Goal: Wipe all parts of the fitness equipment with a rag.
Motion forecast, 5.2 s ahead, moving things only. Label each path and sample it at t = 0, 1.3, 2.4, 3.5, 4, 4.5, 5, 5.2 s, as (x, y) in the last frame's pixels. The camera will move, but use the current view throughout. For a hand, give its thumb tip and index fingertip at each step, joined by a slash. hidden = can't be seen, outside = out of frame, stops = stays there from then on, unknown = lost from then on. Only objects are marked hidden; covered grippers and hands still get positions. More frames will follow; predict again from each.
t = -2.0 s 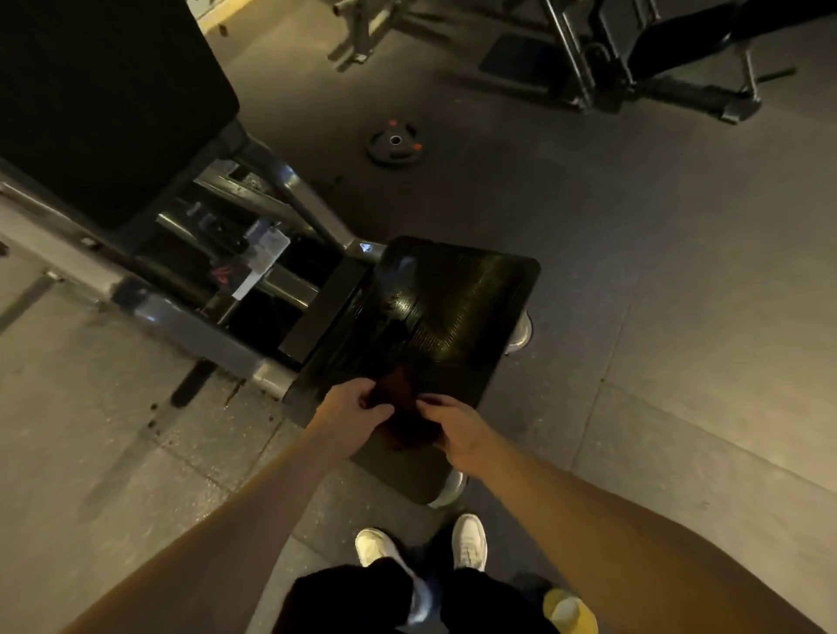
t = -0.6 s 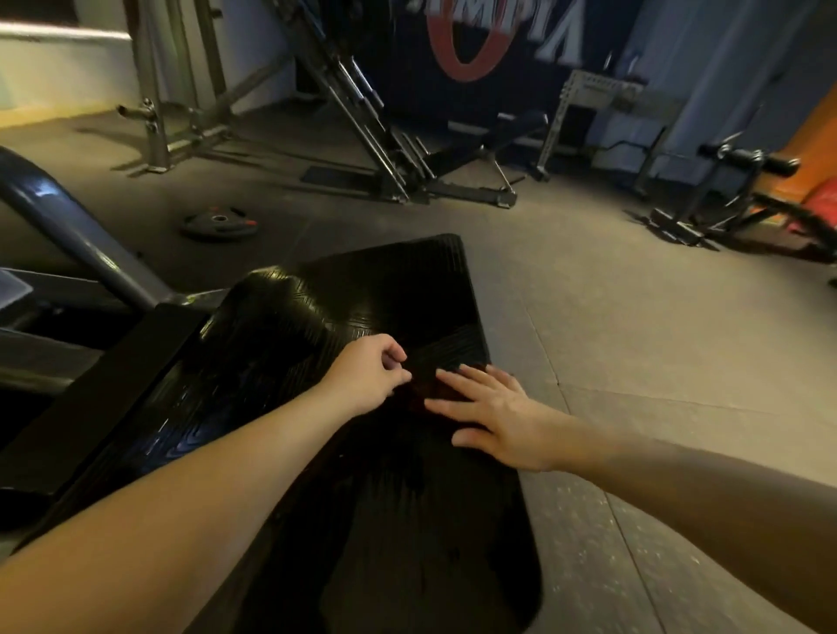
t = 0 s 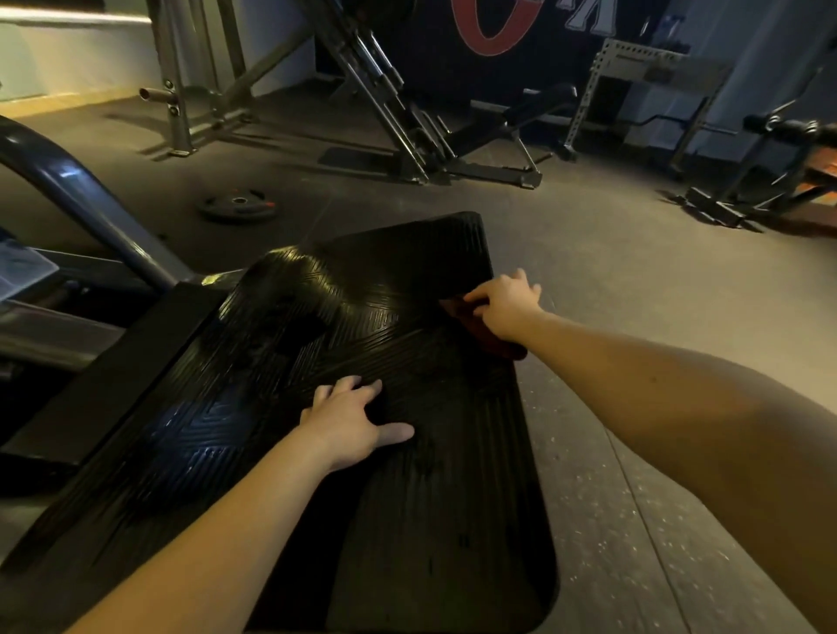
dark red rag: (479, 324) (444, 387) (429, 345) (441, 318) (385, 301) (294, 353) (271, 360) (319, 325)
left hand: (414, 426)/(378, 375) (426, 426)/(398, 367) (332, 417)/(288, 374) (276, 422)/(234, 388) (275, 423)/(237, 387) (273, 424)/(236, 388) (272, 426)/(236, 389) (262, 435)/(235, 389)
right hand: (477, 307)/(462, 298) (465, 402)/(444, 392) (385, 374)/(376, 356) (396, 321)/(393, 310) (389, 315)/(391, 298) (293, 357)/(281, 344) (274, 363)/(267, 361) (322, 323)/(318, 322)

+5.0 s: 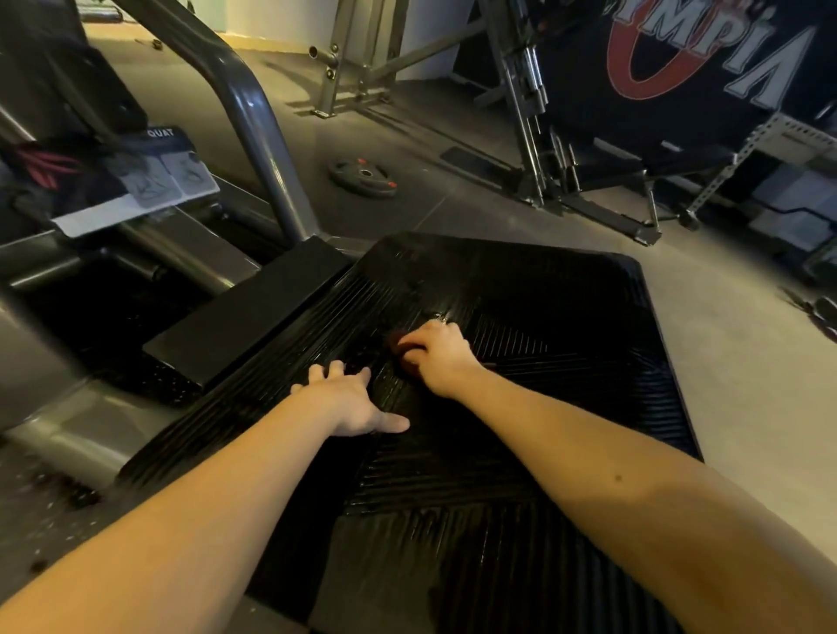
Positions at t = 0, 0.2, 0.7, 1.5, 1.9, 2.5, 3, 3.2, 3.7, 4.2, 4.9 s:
dark red rag: (405, 348) (457, 327) (433, 325) (573, 354) (506, 394) (577, 443) (484, 459) (575, 418) (409, 453) (406, 432) (390, 389)
left hand: (406, 422)/(367, 365) (395, 428)/(367, 366) (395, 429)/(368, 365) (442, 445)/(416, 381) (459, 476)/(435, 394) (479, 491)/(460, 405) (414, 498)/(399, 418) (384, 508)/(352, 418) (349, 511)/(340, 416) (345, 439)/(334, 392) (347, 431)/(336, 386)
right hand: (409, 352)/(399, 346) (463, 326)/(455, 323) (439, 322)/(429, 322) (580, 362)/(572, 351) (517, 411)/(503, 396) (595, 460)/(575, 439) (491, 458)/(474, 439) (588, 425)/(572, 409) (414, 461)/(401, 441) (410, 440)/(399, 426) (389, 384)/(384, 378)

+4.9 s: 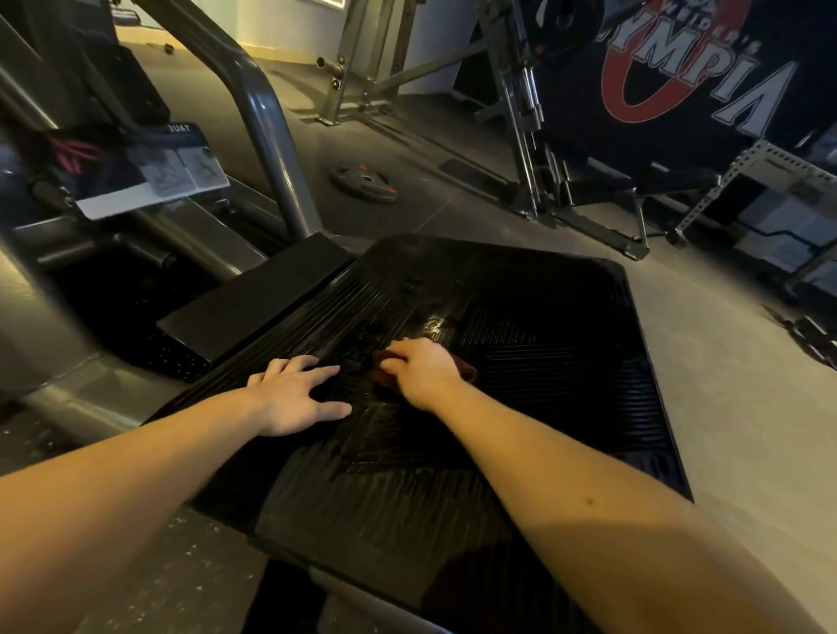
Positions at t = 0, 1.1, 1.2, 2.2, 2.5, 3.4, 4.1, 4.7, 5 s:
dark red rag: (390, 367) (415, 323) (374, 331) (362, 349) (297, 363) (306, 318) (232, 372) (197, 409) (162, 470)
left hand: (349, 403)/(339, 365) (308, 390)/(280, 358) (306, 391)/(279, 360) (248, 378)/(241, 359) (242, 408)/(232, 370) (201, 417)/(215, 387) (174, 433)/(171, 403) (125, 454)/(134, 439) (128, 454)/(133, 441)
right hand: (390, 361)/(384, 358) (413, 323)/(414, 322) (371, 326)/(371, 326) (369, 356)/(364, 345) (298, 372)/(290, 361) (308, 321)/(305, 319) (232, 370)/(229, 354) (199, 405)/(192, 386) (164, 469)/(137, 452)

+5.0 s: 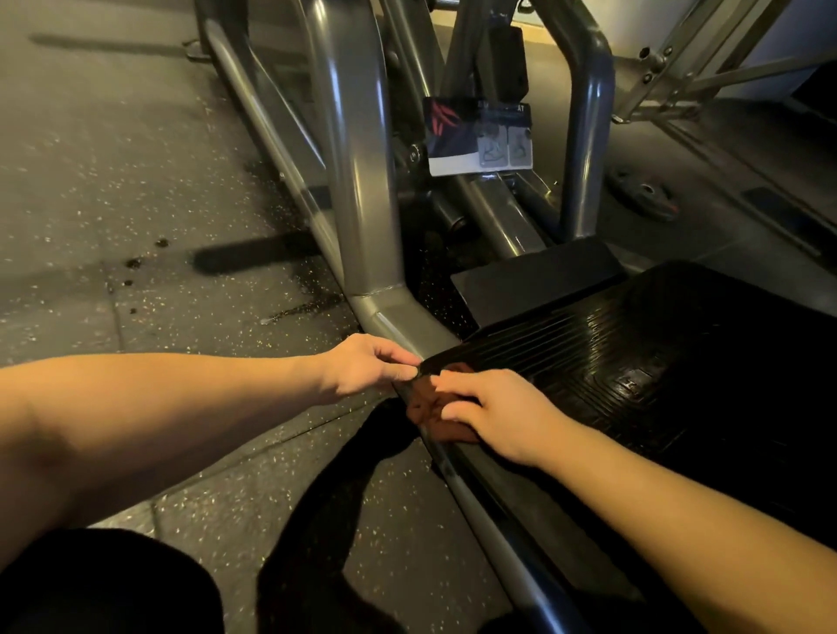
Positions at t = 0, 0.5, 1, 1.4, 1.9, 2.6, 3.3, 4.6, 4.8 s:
dark red rag: (438, 407) (481, 459) (514, 432) (674, 508) outside outside outside outside outside
left hand: (410, 377)/(417, 369) (431, 363)/(429, 356) (449, 384)/(454, 360) (610, 395)/(572, 419) outside outside outside outside outside
right hand: (443, 408)/(424, 381) (491, 475)/(458, 438) (521, 438)/(505, 407) (681, 508)/(661, 466) outside outside outside outside outside

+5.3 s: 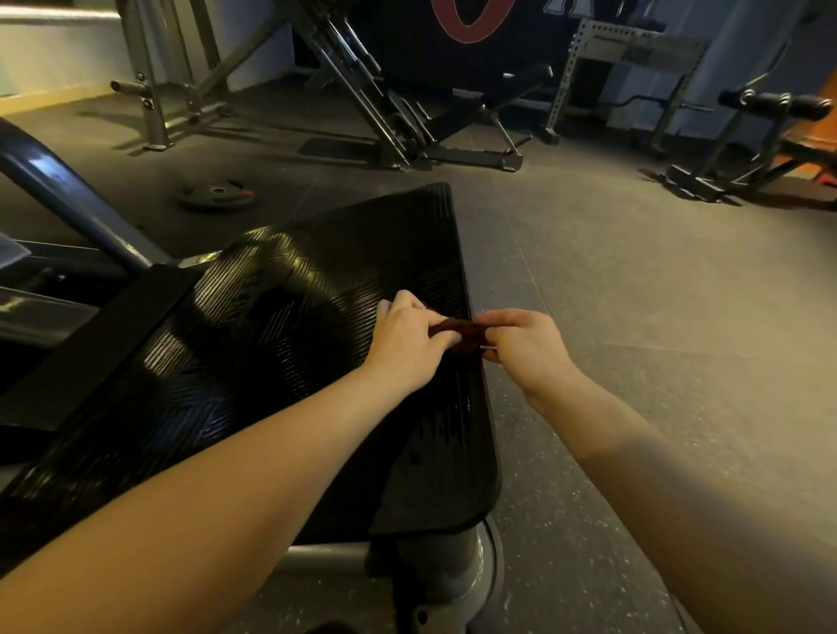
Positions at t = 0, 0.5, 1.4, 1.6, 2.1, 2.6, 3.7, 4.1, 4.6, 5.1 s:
dark red rag: (459, 335) (468, 462) (469, 496) (463, 475) (426, 381) (417, 399) (370, 372) (348, 455) (316, 449) (310, 388)
left hand: (458, 328)/(453, 319) (472, 481)/(477, 440) (470, 512)/(471, 488) (467, 485)/(467, 463) (425, 380)/(414, 378) (413, 406)/(408, 394) (375, 394)/(365, 394) (342, 498)/(338, 486) (304, 496)/(286, 492) (303, 411)/(304, 367)
right hand: (492, 336)/(476, 320) (496, 356)/(470, 337) (488, 359)/(459, 336) (483, 351)/(452, 327) (461, 385)/(432, 360) (440, 407)/(420, 376) (419, 406)/(392, 382) (409, 409)/(385, 400) (386, 414)/(365, 414) (349, 425)/(323, 398)

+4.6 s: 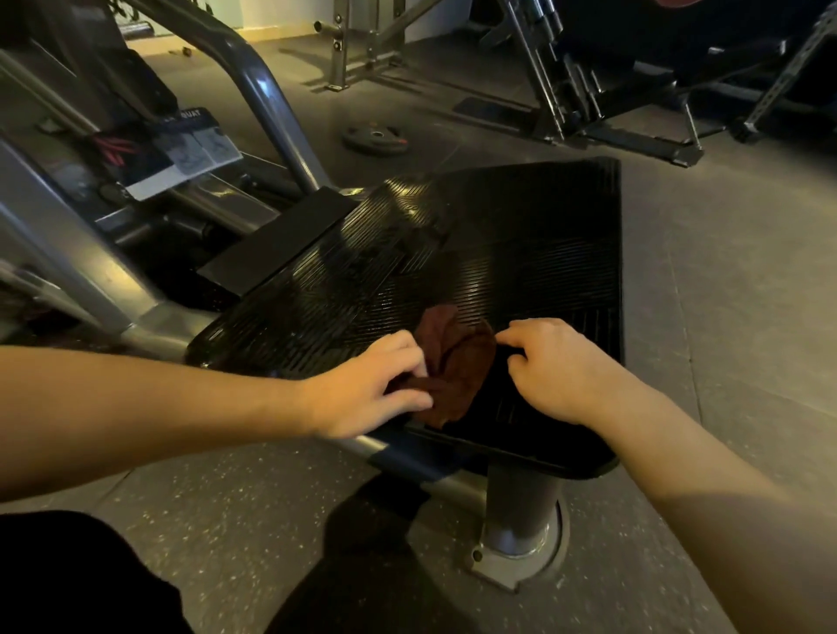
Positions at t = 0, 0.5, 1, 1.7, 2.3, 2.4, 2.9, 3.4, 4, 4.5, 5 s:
dark red rag: (450, 363) (446, 316) (414, 373) (382, 361) (339, 366) (356, 343) (322, 350) (359, 292) (321, 292) (277, 321) (229, 341)
left hand: (431, 397)/(417, 389) (437, 333)/(445, 296) (397, 389)/(396, 373) (368, 370)/(366, 357) (324, 377)/(320, 365) (343, 351)/(339, 338) (311, 364)/(309, 353) (350, 299)/(345, 290) (313, 300)/(304, 294) (265, 328)/(257, 321) (220, 349)/(210, 347)
right hand: (519, 354)/(495, 350) (482, 354)/(461, 325) (477, 348)/(457, 320) (431, 359)/(408, 345) (401, 352)/(390, 337) (399, 348)/(391, 337) (376, 349)/(365, 338) (355, 358)/(355, 341) (320, 358)/(330, 339) (309, 361)/(316, 345) (308, 357)/(316, 333)

